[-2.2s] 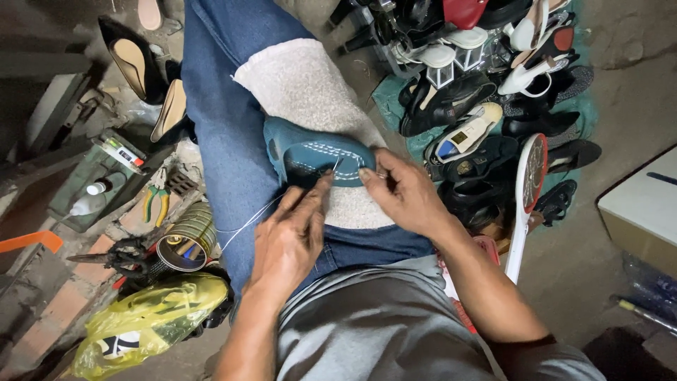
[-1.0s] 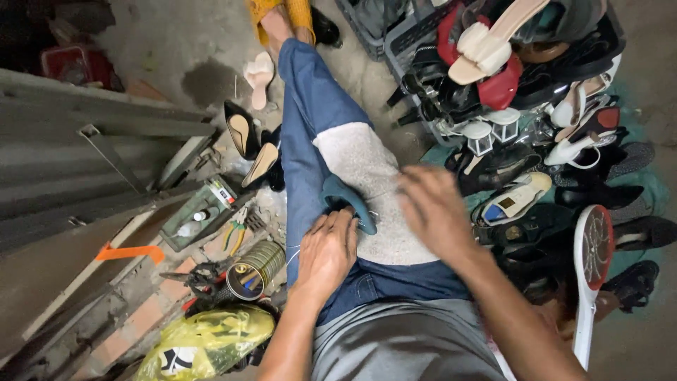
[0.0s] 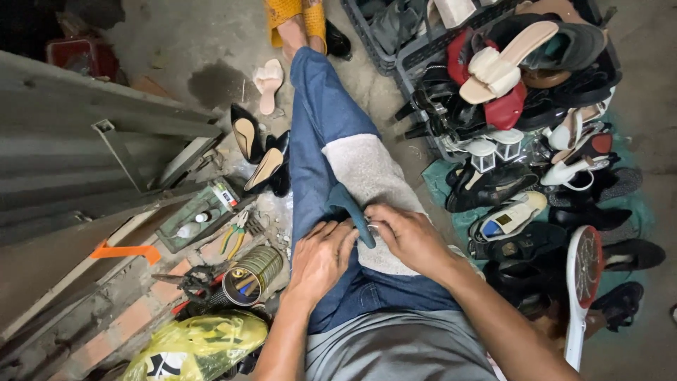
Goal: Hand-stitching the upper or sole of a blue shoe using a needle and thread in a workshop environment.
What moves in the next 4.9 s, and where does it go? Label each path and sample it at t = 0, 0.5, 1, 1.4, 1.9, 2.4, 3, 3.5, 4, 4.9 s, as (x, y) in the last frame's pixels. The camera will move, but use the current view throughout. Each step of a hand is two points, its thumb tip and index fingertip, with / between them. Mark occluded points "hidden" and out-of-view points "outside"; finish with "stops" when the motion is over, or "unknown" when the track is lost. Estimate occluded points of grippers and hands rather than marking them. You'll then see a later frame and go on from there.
blue slide sandal: (350, 213) (340, 220) (348, 213) (352, 211) (358, 210) (358, 211) (356, 210) (353, 212) (369, 211) (379, 207)
stitching awl needle: (330, 243) (292, 259) (314, 255) (335, 253) (348, 240) (265, 294) (315, 275) (365, 257) (390, 263) (381, 224)
white thread: (370, 222) (318, 242) (344, 234) (355, 231) (362, 224) (319, 246) (324, 240) (404, 210) (316, 253) (323, 241)
left hand: (358, 230)/(355, 232) (301, 255)/(289, 270) (334, 243)/(336, 256) (353, 242)/(353, 245) (367, 233)/(358, 224) (284, 289)/(288, 289) (269, 261)/(247, 248) (364, 246)/(369, 244) (383, 247)/(392, 228) (379, 246)/(388, 228)
right hand: (377, 224)/(365, 215) (374, 230)/(363, 216) (423, 251)/(411, 256) (372, 237)/(374, 212) (383, 228)/(390, 230) (383, 233)/(395, 230) (379, 235)/(388, 227) (452, 199)/(448, 210) (400, 239)/(398, 230) (417, 217)/(426, 227)

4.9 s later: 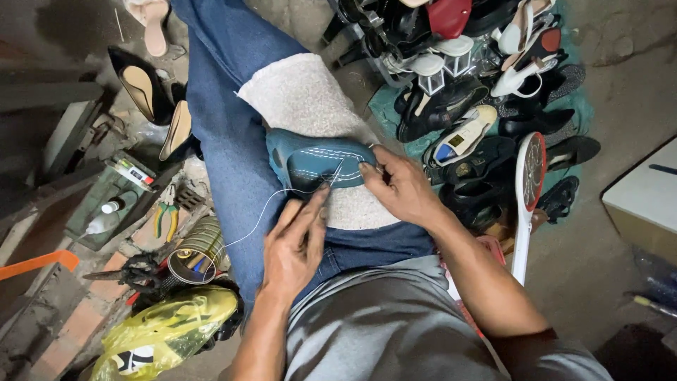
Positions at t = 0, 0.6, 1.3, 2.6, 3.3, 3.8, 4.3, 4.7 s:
blue slide sandal: (319, 162) (322, 162) (304, 176) (303, 183) (296, 190) (293, 190) (296, 186) (300, 187)
stitching awl needle: (322, 187) (326, 184) (312, 194) hidden (254, 257) (279, 243) (295, 219) (290, 262)
white thread: (259, 217) (263, 216) (216, 260) (331, 195) (285, 219) (303, 210) (313, 197) (312, 211)
left hand: (323, 214)/(331, 191) (325, 208)/(338, 187) (316, 209)/(330, 197) (316, 208)/(306, 224) (281, 243)/(260, 267) (301, 229)/(289, 209) (311, 201)/(308, 204) (317, 257)/(316, 249)
right hand: (364, 167)/(376, 176) (362, 165)/(371, 177) (339, 198)/(353, 206) (334, 190)/(324, 181) (353, 209)/(342, 212) (367, 229)/(364, 204) (338, 216)/(338, 171) (340, 215)/(341, 176)

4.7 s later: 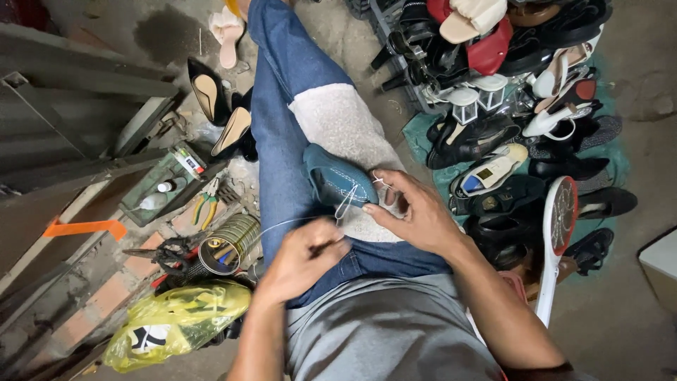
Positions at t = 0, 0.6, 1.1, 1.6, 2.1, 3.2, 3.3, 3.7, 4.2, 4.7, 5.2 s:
blue slide sandal: (338, 178) (341, 177) (340, 178) (341, 176) (344, 177) (353, 166) (353, 167) (350, 167) (343, 171) (333, 178) (326, 179)
stitching awl needle: (317, 249) (332, 241) (345, 233) (353, 237) (366, 232) (360, 184) (360, 184) (356, 186) (356, 194) (351, 188) (346, 183)
white thread: (345, 204) (302, 218) (350, 199) (359, 198) (287, 224) (289, 216) (289, 216) (285, 216) (308, 206) (332, 196) (355, 186)
left hand: (343, 248)/(342, 241) (209, 259)/(194, 248) (344, 218)/(341, 230) (351, 227)/(359, 210) (364, 219)/(368, 196) (359, 207)/(369, 188) (359, 206)/(370, 188) (350, 208)/(366, 189) (340, 212)/(360, 200) (331, 208)/(341, 186) (332, 199)/(326, 206)
right hand: (370, 210)/(375, 176) (370, 212)/(374, 180) (422, 169)/(425, 169) (455, 171)/(448, 178) (371, 208)/(378, 197) (394, 182)/(399, 187) (393, 183)/(398, 187) (381, 191)/(388, 189) (379, 197)/(375, 192) (411, 165)/(408, 169) (381, 201)/(372, 202)

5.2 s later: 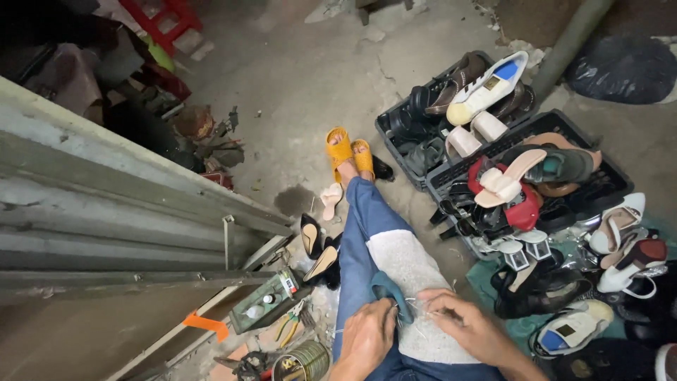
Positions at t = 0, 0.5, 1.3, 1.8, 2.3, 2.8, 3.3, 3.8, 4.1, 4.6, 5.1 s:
stitching awl needle: (405, 300) (377, 316) (337, 340) (330, 349) (382, 326) (389, 339) (362, 335) (374, 330) (389, 330) stops
white thread: (413, 303) (407, 300) (365, 323) (363, 326) (395, 311) (400, 319) (391, 315) (406, 311) (353, 323) (412, 308) (408, 308)
left hand: (393, 312)/(388, 318) (394, 309)/(391, 311) (357, 329)/(334, 354) (352, 336)/(330, 360) (397, 324)/(392, 306) (409, 334)/(410, 344) (375, 326)/(382, 331) (389, 319)/(387, 306) (399, 318)/(405, 312) (408, 315)/(409, 313) (412, 320)/(406, 326)
right hand: (434, 318)/(426, 319) (412, 300)/(406, 295) (396, 309)/(386, 298) (419, 306)/(414, 292) (429, 326)/(429, 296) (421, 338)/(413, 321) (440, 319)/(432, 305) (484, 317)/(471, 311) (437, 317)/(434, 289) (417, 313)/(416, 299) (432, 307)/(430, 317)

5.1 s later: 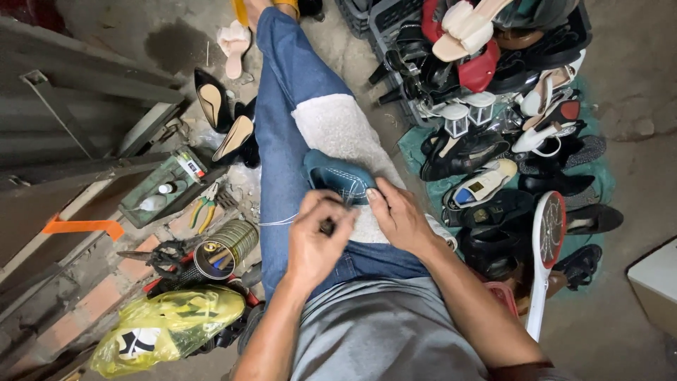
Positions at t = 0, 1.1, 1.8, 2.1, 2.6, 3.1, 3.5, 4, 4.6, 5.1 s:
blue slide sandal: (338, 178) (335, 180) (333, 183) (331, 181) (334, 179) (342, 180) (395, 191) (416, 226) (392, 227) (370, 234)
stitching awl needle: (329, 224) (263, 282) (317, 245) (340, 229) (342, 226) (349, 237) (284, 255) (355, 280) hidden hidden
white thread: (347, 197) (313, 230) (293, 225) (279, 227) (278, 226) (280, 235) (350, 237) (401, 255) (305, 264) (284, 219)
left hand: (354, 213)/(347, 220) (290, 284)/(285, 292) (246, 244)/(228, 229) (341, 214)/(346, 198) (341, 218)/(351, 195) (345, 231)/(357, 215) (299, 246)/(300, 232) (365, 274)/(363, 272) (224, 292)/(225, 286) (228, 235)/(197, 222)
right hand: (374, 192)/(371, 202) (375, 199)/(364, 193) (405, 184)/(403, 162) (366, 187)/(368, 190) (357, 208)/(368, 198) (370, 196)/(382, 208) (469, 201)/(455, 219) (493, 231)/(472, 250) (449, 205)/(442, 226) (408, 209)/(425, 229)

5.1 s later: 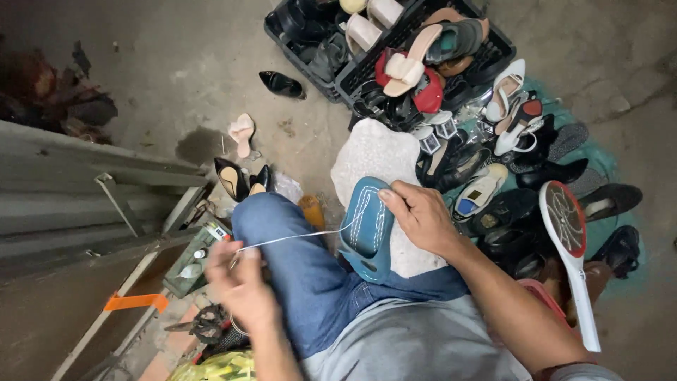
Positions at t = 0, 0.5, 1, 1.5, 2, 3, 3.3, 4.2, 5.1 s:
blue slide sandal: (366, 229) (329, 216) (344, 198) (345, 197) (348, 198) (327, 194) (331, 191) (328, 204) (331, 206)
stitching awl needle: hidden (290, 233) (327, 191) (328, 190) (328, 191) (308, 186) (317, 185) (310, 198) hidden
white thread: (296, 237) (269, 236) (286, 209) (285, 209) (285, 210) (317, 186) (322, 187) (336, 188) (337, 188)
left hand: (251, 252)/(226, 245) (294, 250)/(292, 228) (329, 210)/(333, 189) (330, 209)/(334, 188) (327, 211)/(332, 189) (291, 203)/(308, 185) (302, 193)/(321, 178) (290, 204)/(309, 185) (317, 186)/(315, 189)
right hand: (385, 195)/(406, 209) (342, 181)/(357, 200) (365, 174)/(374, 191) (364, 174)/(373, 190) (357, 188)/(376, 195) (325, 185)/(334, 183) (326, 181)/(335, 177) (373, 151)/(381, 139) (340, 186)/(327, 173)

